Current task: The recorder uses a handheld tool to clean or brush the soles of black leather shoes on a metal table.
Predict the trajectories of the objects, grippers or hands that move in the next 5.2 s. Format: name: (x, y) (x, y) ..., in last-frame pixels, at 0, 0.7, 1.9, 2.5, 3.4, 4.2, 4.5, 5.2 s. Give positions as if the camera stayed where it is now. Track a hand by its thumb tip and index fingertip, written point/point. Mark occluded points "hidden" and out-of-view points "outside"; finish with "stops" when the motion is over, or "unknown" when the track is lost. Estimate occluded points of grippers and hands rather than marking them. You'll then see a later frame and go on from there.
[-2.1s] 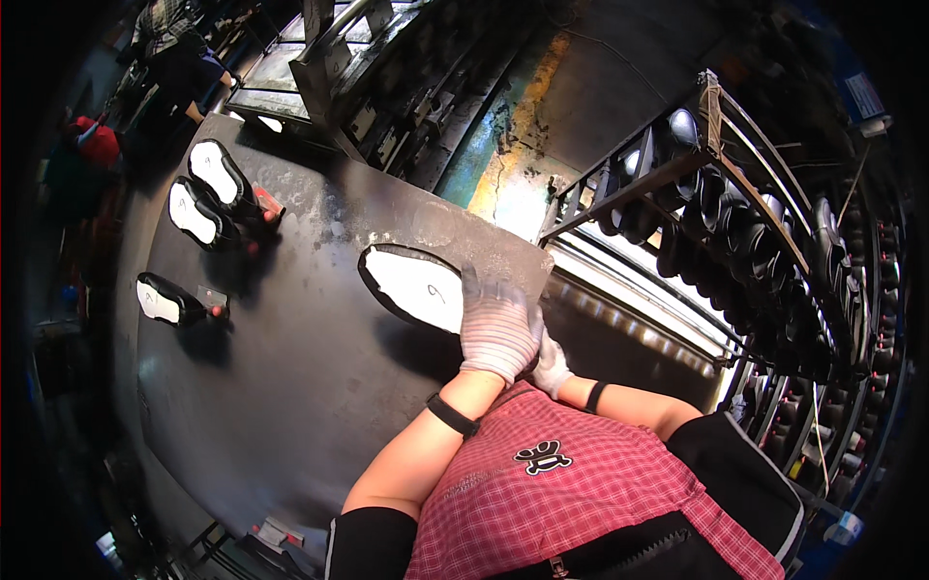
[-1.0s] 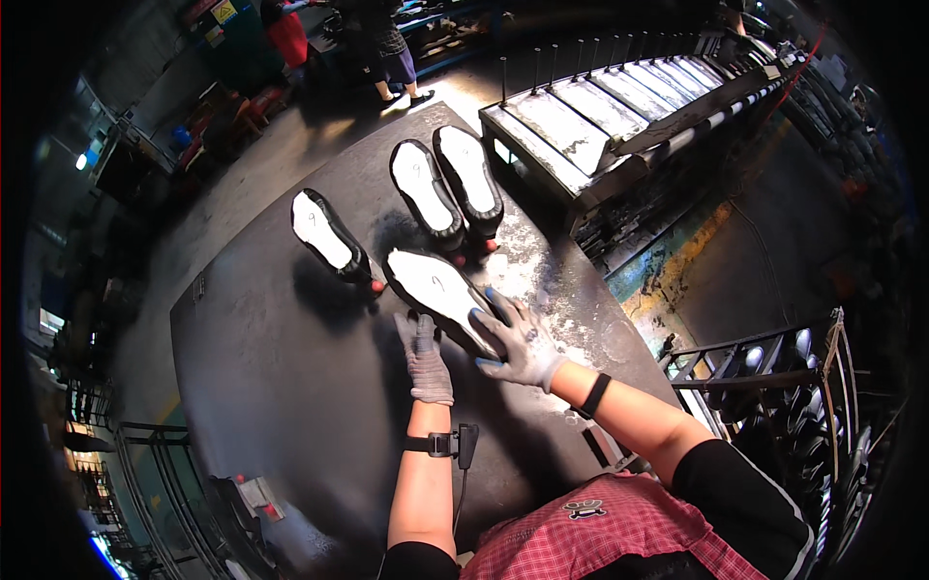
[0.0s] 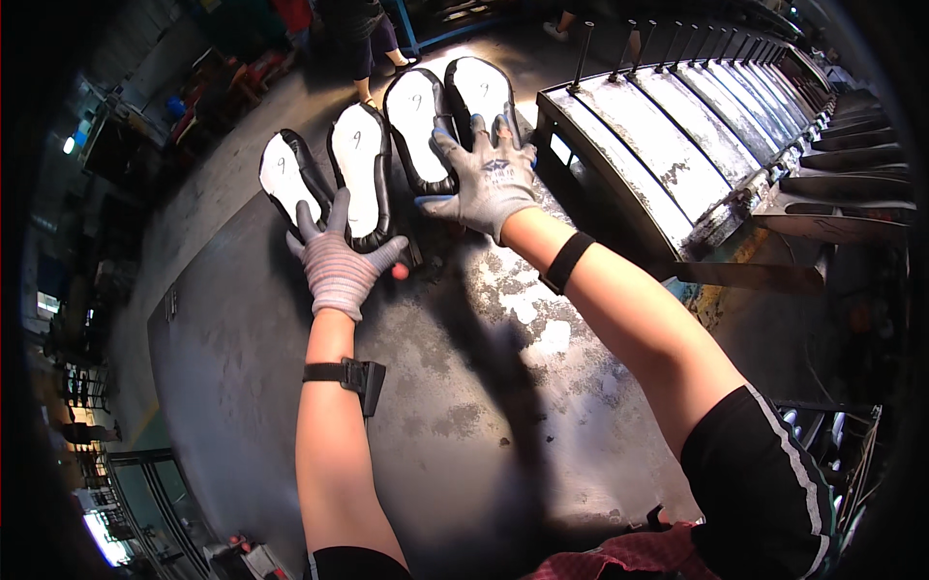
black shoe on last, white underside marked 9: (361, 174) (369, 128) stops
black shoe on last, white underside marked 9: (293, 186) (310, 155) stops
black shoe on last, white underside marked 9: (421, 128) (420, 90) stops
black shoe on last, white underside marked 9: (483, 109) (472, 81) stops
metal shoe last: hidden (266, 506) (667, 537) (671, 560) stops
black leather loafer upper: hidden hidden hidden hidden outside (567, 523) (567, 529) (651, 562)
black leather loafer upper: hidden hidden (824, 491) (824, 491) hidden outside stops
black leather loafer upper: hidden hidden (830, 464) (830, 464) hidden outside stops
left hand: (397, 249)/(345, 193) (369, 492)/(342, 484) (622, 519)/(636, 503) (768, 533)/(799, 506) unknown
right hand: (429, 208)/(440, 135) (537, 303)/(543, 244) (642, 565)/(666, 528) (784, 548)/(798, 538) unknown

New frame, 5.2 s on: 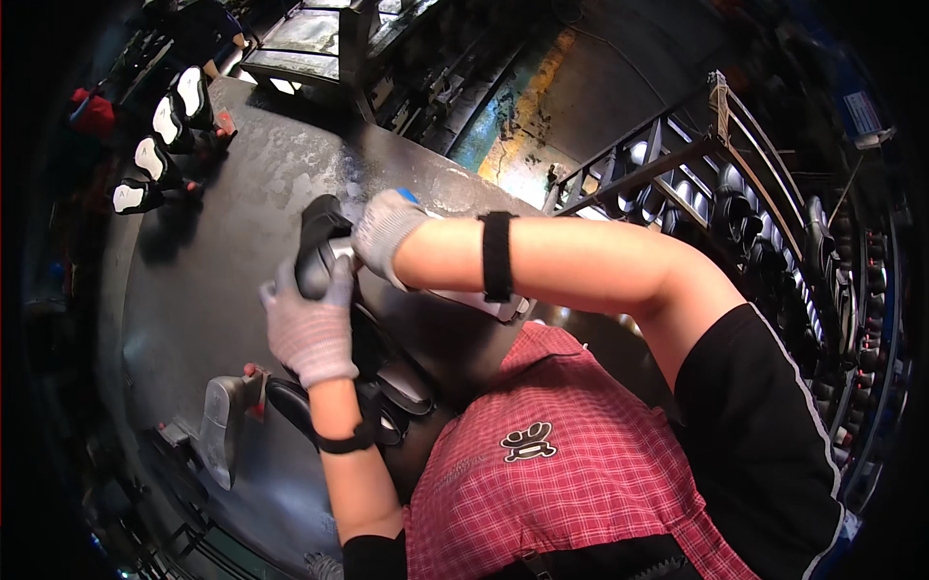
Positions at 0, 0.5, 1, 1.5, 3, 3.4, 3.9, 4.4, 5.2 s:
metal shoe last: (224, 425) (224, 425) (224, 425) (224, 433) (463, 259) (463, 259) (463, 259) hidden hidden
black leather loafer upper: (322, 246) (434, 260) (430, 269) (381, 220) (218, 96) stops
black leather loafer upper: (392, 370) (392, 370) (392, 370) (392, 370) (381, 338) (354, 296) (335, 201) (455, 248) (364, 201)
black leather loafer upper: (370, 413) (370, 413) (370, 413) (370, 413) (370, 413) (370, 413) (370, 413) (370, 413) (332, 398)
left hand: (345, 261)/(294, 257) (523, 254)/(508, 257) (544, 284)/(531, 255) (217, 455)/(230, 434) (398, 396)/(399, 389) (344, 365)/(335, 361) (321, 170)/(307, 154) (560, 268)/(537, 264) (340, 389)/(292, 395)
right hand: (398, 264)/(386, 251) (542, 310)/(540, 278) (533, 266)/(508, 263) (453, 301)/(421, 255) (532, 327)/(527, 295) (500, 329)/(495, 291) (390, 212)/(387, 200) (532, 306)/(536, 283) (425, 280)/(400, 222)

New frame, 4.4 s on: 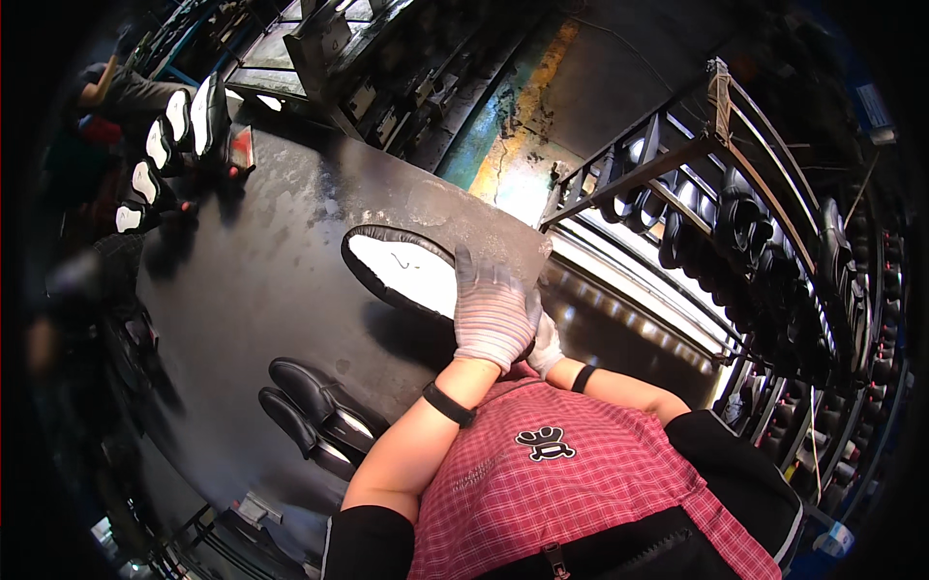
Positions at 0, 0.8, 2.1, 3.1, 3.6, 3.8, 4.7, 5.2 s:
metal shoe last: hidden hidden (223, 495) (288, 355) (355, 252) (346, 271) (432, 286) (432, 286)
black leather loafer upper: (414, 275) (333, 226) (229, 98) stops
black leather loafer upper: (328, 402) (317, 413) (279, 455) (279, 455) (338, 438) (341, 439) (319, 316) (273, 297)
black leather loafer upper: (305, 432) (273, 426) (313, 470) (324, 471) stops
left hand: (530, 291)/(507, 286) (327, 401)/(284, 405) (295, 466)/(282, 466) (305, 370)/(315, 342) (388, 455)/(416, 451) (386, 451)/(408, 447) (312, 379)/(319, 359) (296, 330)/(254, 328)
right hand: (514, 322)/(519, 298) (398, 301)/(367, 246) (273, 230)/(277, 208) (337, 368)/(288, 346) (414, 293)/(376, 236) (417, 311)/(374, 257) (498, 338)/(493, 307) (373, 297)/(365, 283)

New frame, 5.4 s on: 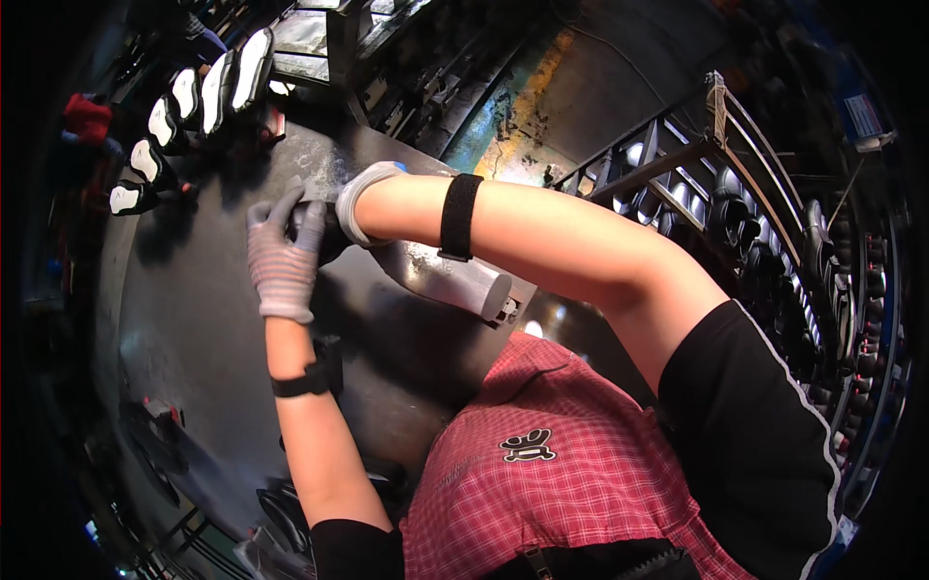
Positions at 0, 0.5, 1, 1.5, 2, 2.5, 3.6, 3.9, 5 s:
metal shoe last: hidden (214, 436) (214, 436) (225, 394) (313, 313) (415, 249) (388, 232) (388, 232) hidden
black leather loafer upper: (319, 232) (428, 265) (425, 271) (208, 286) (154, 309) stops
black leather loafer upper: (329, 465) (329, 465) (329, 465) (329, 465) (318, 464) (349, 460) (296, 273) (321, 216) (390, 255)
left hand: (315, 217)/(293, 202) (523, 283)/(503, 274) (233, 411)/(234, 411) (217, 425)/(223, 400) (338, 452)/(317, 460) (395, 471)/(403, 465) (334, 315)/(274, 309) (317, 197)/(310, 191) (383, 231)/(371, 228)
right hand: (372, 249)/(364, 238) (516, 303)/(516, 282) (515, 345)/(524, 272) (292, 314)/(274, 236) (416, 309)/(360, 269) (487, 313)/(470, 236) (398, 266)/(395, 257) (372, 227)/(375, 220) (487, 335)/(508, 263)

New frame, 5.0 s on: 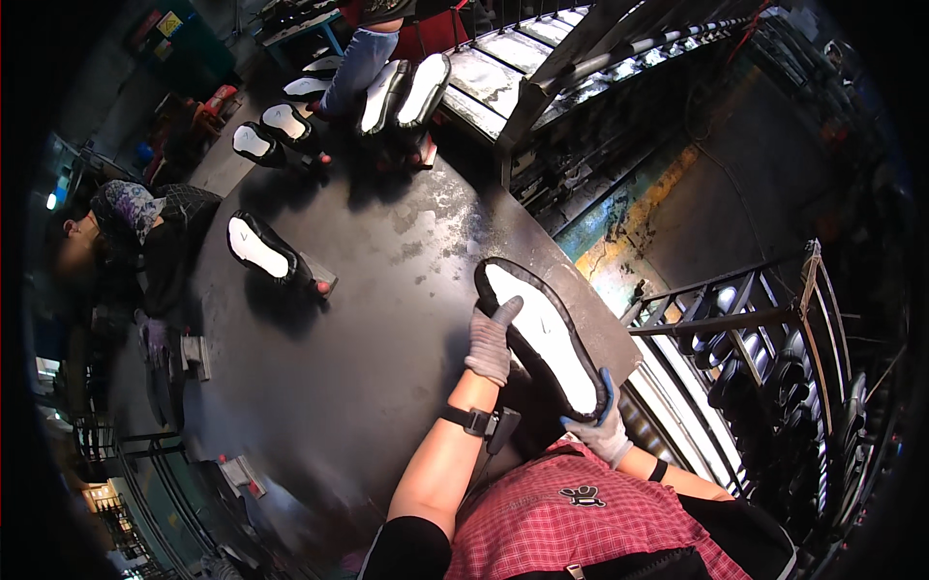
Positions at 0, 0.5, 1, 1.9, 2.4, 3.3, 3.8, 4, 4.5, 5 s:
black leather loafer upper: (541, 338) (366, 215) hidden hidden (309, 255) hidden hidden hidden hidden hidden
black leather loafer upper: hidden hidden (722, 334) (718, 385) (521, 492) (351, 445) (358, 452) stops
black leather loafer upper: hidden hidden (741, 348) (739, 399) (576, 469) (381, 418) stops
black leather loafer upper: hidden hidden hidden hidden (678, 409) (433, 407) stops
black leather loafer upper: hidden hidden hidden hidden (649, 426) (477, 381) stops
black shoe with rubber sole: hidden hidden hidden hidden hidden (226, 512) (226, 512) (234, 500) (242, 499) (299, 501)
left hand: (517, 299)/(502, 289) (379, 325)/(381, 308) (543, 393)/(545, 387) (692, 446)/(685, 425) (563, 517)/(525, 523) (434, 470)/(405, 457) (275, 544)/(268, 548) (253, 535)/(260, 536) (251, 509)/(257, 490) (311, 524)/(318, 502)
right hand: (559, 424)/(603, 369) (371, 279)/(394, 227) (613, 416)/(624, 399) (692, 410)/(698, 405) (672, 495)/(678, 459) (501, 462)/(481, 421) (493, 463)/(481, 430) (465, 449)/(461, 420) (392, 494)/(384, 475) (455, 513)/(451, 500)

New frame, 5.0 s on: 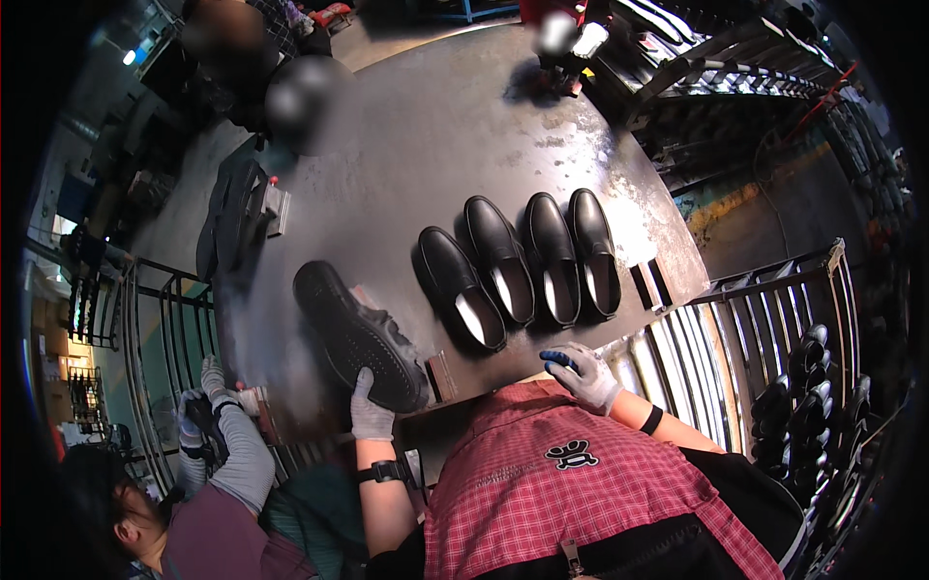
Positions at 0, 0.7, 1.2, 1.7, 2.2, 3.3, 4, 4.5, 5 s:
black leather loafer upper: (552, 258) (552, 258) (552, 258) (552, 258) (552, 258) (552, 258) (524, 265) (594, 201) (610, 157)
black shoe with rubber sole: (360, 336) (416, 396) (409, 402) (426, 464) (336, 459) (332, 341) (332, 341) (332, 341) hidden
metal shoe last: hidden hidden hidden (402, 386) (420, 421) (532, 128) (645, 218) (653, 225) (653, 225)
left hand: (360, 372)/(374, 351) (348, 370)/(359, 349) (359, 350)/(384, 337) (376, 450)/(392, 427) (301, 470)/(310, 453) (509, 348)/(507, 337) (524, 323)/(529, 330) (572, 241)/(563, 238) (603, 188)/(564, 167)
right hand: (551, 369)/(547, 356) (477, 354)/(475, 328) (370, 309)/(362, 323) (411, 443)/(399, 415) (409, 376)/(370, 382) (573, 161)/(580, 135) (656, 287)/(663, 240) (652, 328)/(659, 305) (661, 243)/(664, 234)

